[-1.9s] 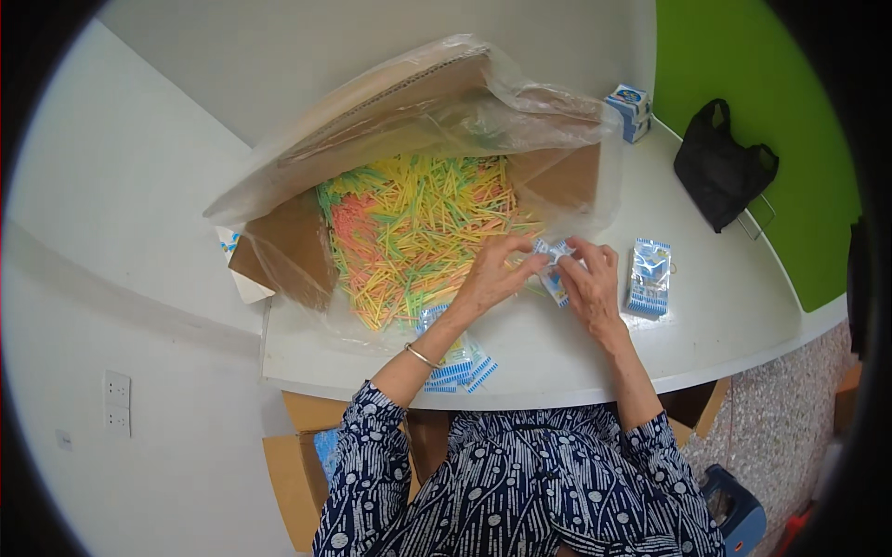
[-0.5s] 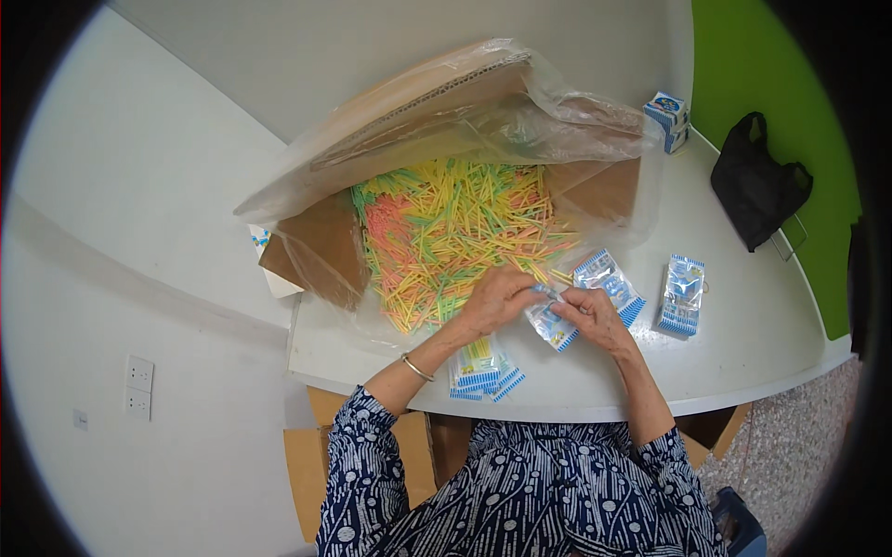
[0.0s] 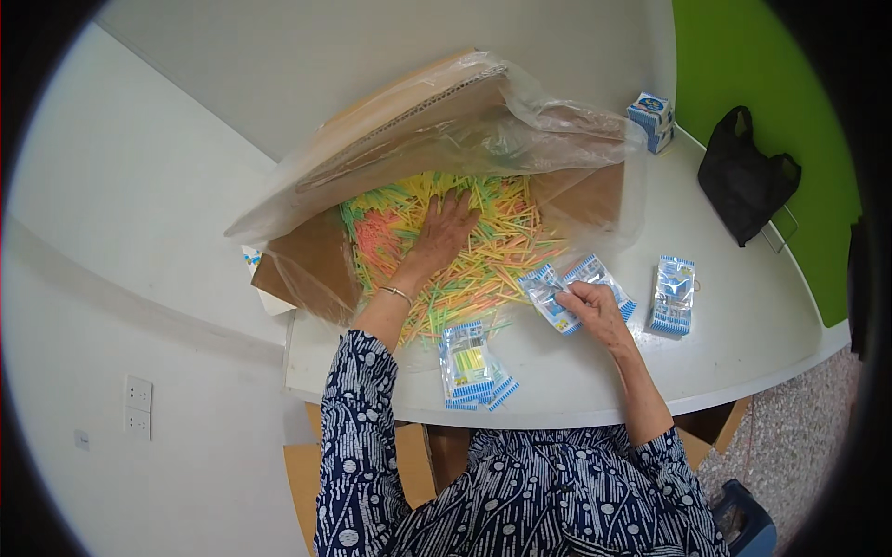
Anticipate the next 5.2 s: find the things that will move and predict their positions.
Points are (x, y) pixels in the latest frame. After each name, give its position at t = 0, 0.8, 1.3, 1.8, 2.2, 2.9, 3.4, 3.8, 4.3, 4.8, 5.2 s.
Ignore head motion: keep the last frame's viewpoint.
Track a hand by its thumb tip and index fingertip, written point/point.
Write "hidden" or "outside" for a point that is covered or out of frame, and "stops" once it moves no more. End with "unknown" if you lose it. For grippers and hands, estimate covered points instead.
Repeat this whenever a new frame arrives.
blue and clear plastic packet: (551, 298) (546, 265) (521, 224) (519, 220) (513, 224) (530, 292) (537, 295) (528, 290) (535, 305) (527, 314) (461, 349)
bunch of yellow-orange candy straws: hidden (442, 210) (482, 244) (481, 240) (475, 242) (496, 246) (514, 269) (529, 295) (536, 313) (528, 320) (463, 355)
left hand: (456, 231)/(475, 211) (454, 207)/(460, 207) (488, 226)/(492, 224) (496, 231)/(498, 224) (476, 224)/(487, 219) (506, 230)/(528, 233) (521, 266)/(527, 249) (521, 280)/(515, 253) (536, 295)/(536, 269) (529, 303)/(528, 276) (461, 345)/(462, 318)
right hand: (560, 297)/(572, 314) (551, 265)/(542, 269) (512, 226)/(505, 222) (513, 220)/(507, 218) (522, 224)/(516, 220) (539, 292)/(534, 298) (541, 290)/(531, 287) (539, 287)/(532, 286) (533, 314)/(535, 320) (521, 327)/(523, 328) (596, 286)/(606, 271)

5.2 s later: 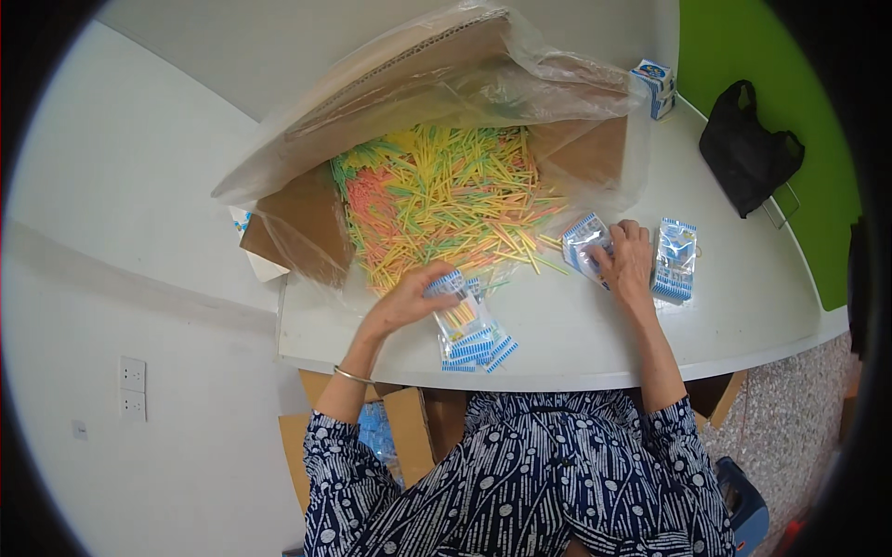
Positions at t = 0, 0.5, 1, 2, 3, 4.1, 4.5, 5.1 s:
blue and clear plastic packet: (590, 248) (586, 246) (561, 244) (543, 250) (548, 244) (514, 190) (506, 193) (517, 241)
bunch of pink candy straws: hidden hidden hidden hidden (367, 186) (479, 204) (460, 204) (473, 199)
left hand: (458, 305)/(459, 277) (498, 273)/(489, 242) (555, 234)/(557, 230) (417, 210)/(417, 194) (369, 201)/(372, 187) (486, 197)/(490, 194) (455, 185)/(461, 183) (467, 175)/(485, 177)
right hand: (595, 247)/(606, 233) (601, 241)/(605, 235) (568, 251)/(573, 239) (555, 251)/(567, 268) (558, 244)/(565, 260) (511, 190)/(497, 190) (514, 191)/(506, 190) (524, 247)/(517, 248)

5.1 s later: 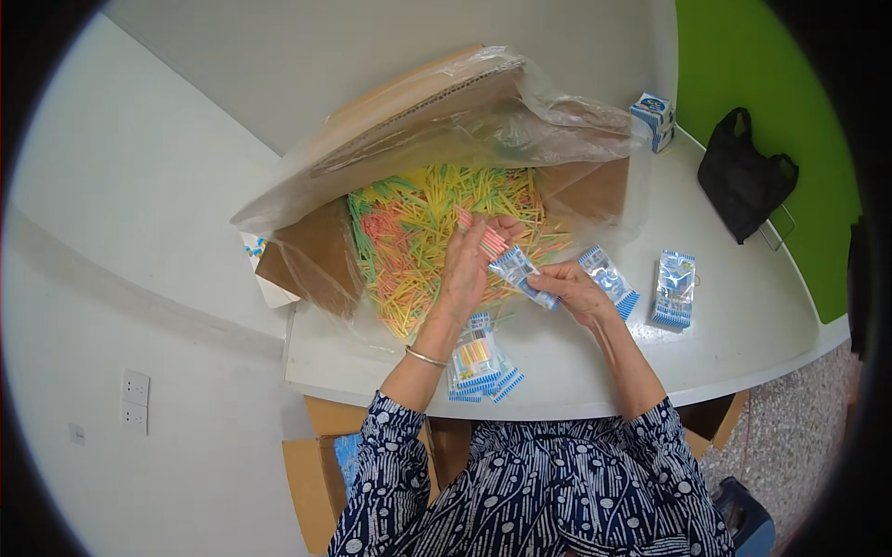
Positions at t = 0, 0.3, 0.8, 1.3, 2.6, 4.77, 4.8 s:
blue and clear plastic packet: (525, 277) (530, 279) (530, 290) (524, 292) (474, 346) hidden hidden
stack of filled blue packets: (481, 366) (481, 366) (481, 366) (481, 366) (481, 366) (537, 370) (535, 371)
bunch of pink candy straws: (484, 235) (487, 249) (522, 277) (526, 297) (476, 350) hidden hidden
left hand: (478, 212)/(494, 215) (489, 231)/(504, 231) (508, 253)/(518, 246) (508, 259)/(513, 256) (479, 336)/(476, 319) (525, 392)/(526, 348) (527, 393)/(529, 353)
right hand: (531, 281)/(524, 283) (536, 285)/(527, 286) (535, 286)/(526, 284) (530, 287)/(520, 286) (516, 333)/(530, 329) (531, 392)/(518, 339) (530, 393)/(518, 337)

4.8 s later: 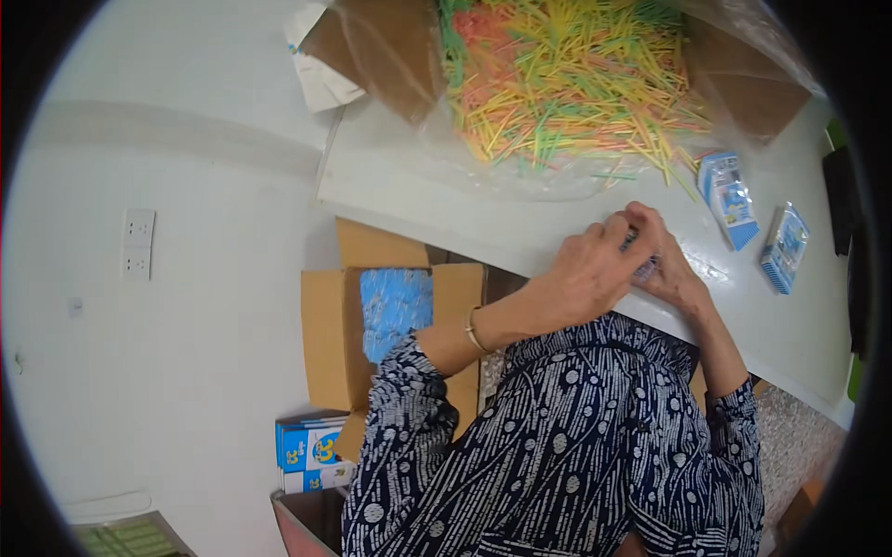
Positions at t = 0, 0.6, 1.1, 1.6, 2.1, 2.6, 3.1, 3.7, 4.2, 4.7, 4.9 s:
blue and clear plastic packet: (729, 199) (729, 199) (729, 199) (729, 199) (752, 194) (695, 205) (671, 210) (653, 207) (654, 204) (698, 127) (679, 105)
stack of filled blue packets: (641, 259) (385, 357) (426, 357) hidden hidden hidden hidden hidden hidden hidden hidden
left hand: (624, 282)/(646, 235) (382, 353)/(366, 344) (436, 346)/(418, 339) (423, 344)/(391, 330) (606, 206)/(600, 167) (683, 183)/(679, 178) (667, 184)/(660, 179) (601, 78)/(606, 61) (601, 77)/(608, 62) (634, 64)/(645, 75) (643, 78)/(654, 83)
right hand: (620, 281)/(627, 209) (630, 260)/(641, 185) (638, 254)/(656, 181) (731, 198)/(750, 182) (749, 191)/(758, 182) (697, 207)/(709, 184) (680, 204)/(684, 209) (672, 207)/(683, 222) (669, 204)/(680, 218) (703, 133)/(691, 127) (676, 108)/(665, 96)

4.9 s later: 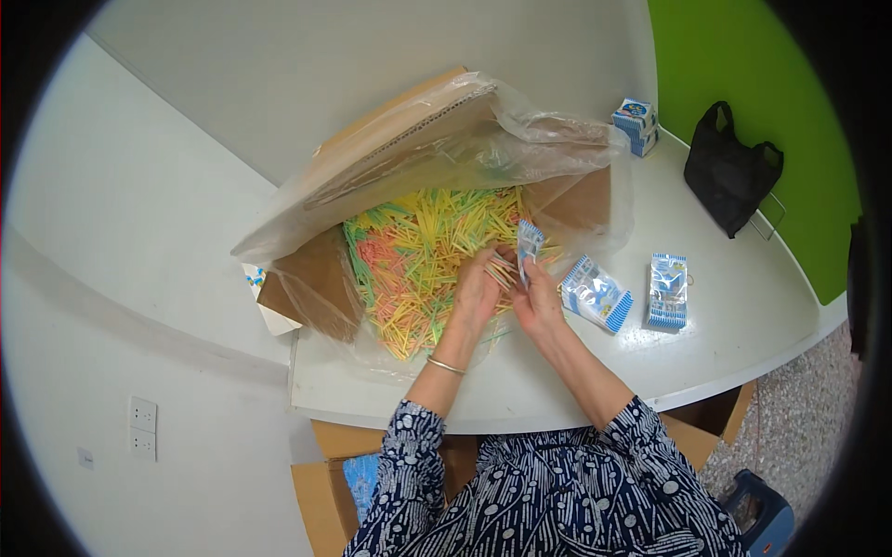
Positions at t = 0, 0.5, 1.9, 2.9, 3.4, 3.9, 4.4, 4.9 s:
blue and clear plastic packet: (528, 252) (524, 250) (531, 295) (529, 307) stops
bunch of mixed-color candy straws: (500, 272) (489, 262) (469, 243) (472, 262) (482, 268) (485, 278) (505, 290) (524, 303)
left hand: (491, 248)/(503, 245) (494, 247)/(507, 251) (480, 240)/(476, 245) (457, 236)/(471, 242) (482, 244)/(506, 254) (496, 265)/(519, 268) (486, 267)/(498, 263) (489, 255)/(486, 244)
right hand: (526, 256)/(516, 250) (525, 253)/(517, 246) (541, 295)/(537, 304) (538, 306)/(535, 313) (541, 318)/(536, 327) (542, 316)/(537, 327) (537, 313)/(531, 315) (541, 308)/(535, 306)

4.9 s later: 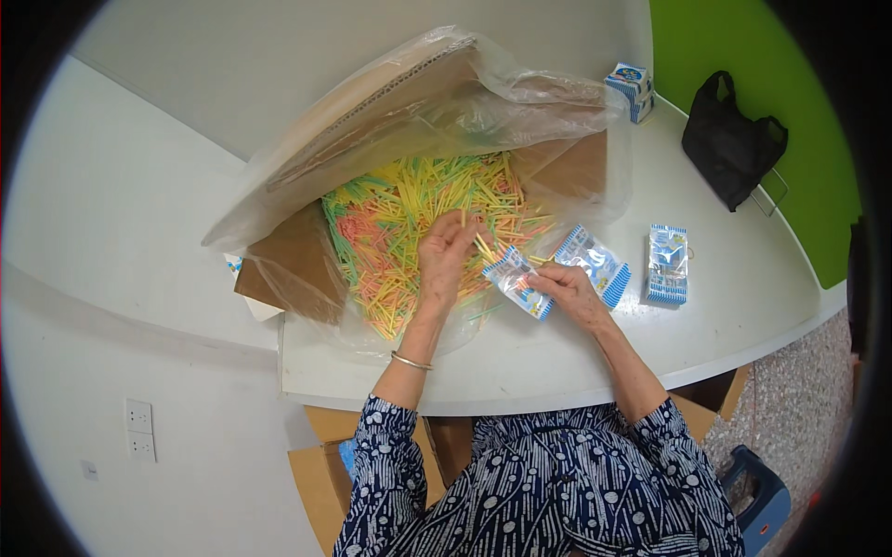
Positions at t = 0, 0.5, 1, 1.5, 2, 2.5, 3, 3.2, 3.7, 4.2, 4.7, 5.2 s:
blue and clear plastic packet: (520, 283) (524, 282) (524, 308) (532, 339) (528, 333) (529, 323) (531, 321) (515, 344) stops
blue and clear plastic packet: (592, 265) (592, 265) (592, 265) (592, 265) (592, 265) (592, 265) (592, 265) (592, 265) (579, 264) (536, 294) (530, 313) (539, 292)
bunch of mixed-color candy straws: (513, 277) (524, 288) (525, 314) (527, 319) (529, 324) (532, 329) (533, 328) (518, 350) stops
left hand: (473, 226)/(469, 215) (508, 263)/(512, 246) (522, 295)/(522, 264) (532, 329)/(526, 311) (526, 326)/(523, 310) (524, 323)/(521, 295) (523, 322)/(518, 289) (505, 343)/(503, 312) (513, 306)/(504, 280) (517, 292)/(518, 286) (515, 300)/(512, 297) (460, 204)/(450, 187)
right hand: (531, 282)/(525, 280) (531, 279)/(523, 274) (522, 309)/(519, 314) (527, 344)/(524, 343) (529, 350)/(542, 354) (530, 338)/(539, 345) (532, 339)/(537, 340) (570, 287)/(576, 275) (596, 261)/(601, 253) (547, 298)/(550, 279) (540, 305)/(542, 303) (549, 285)/(552, 287)

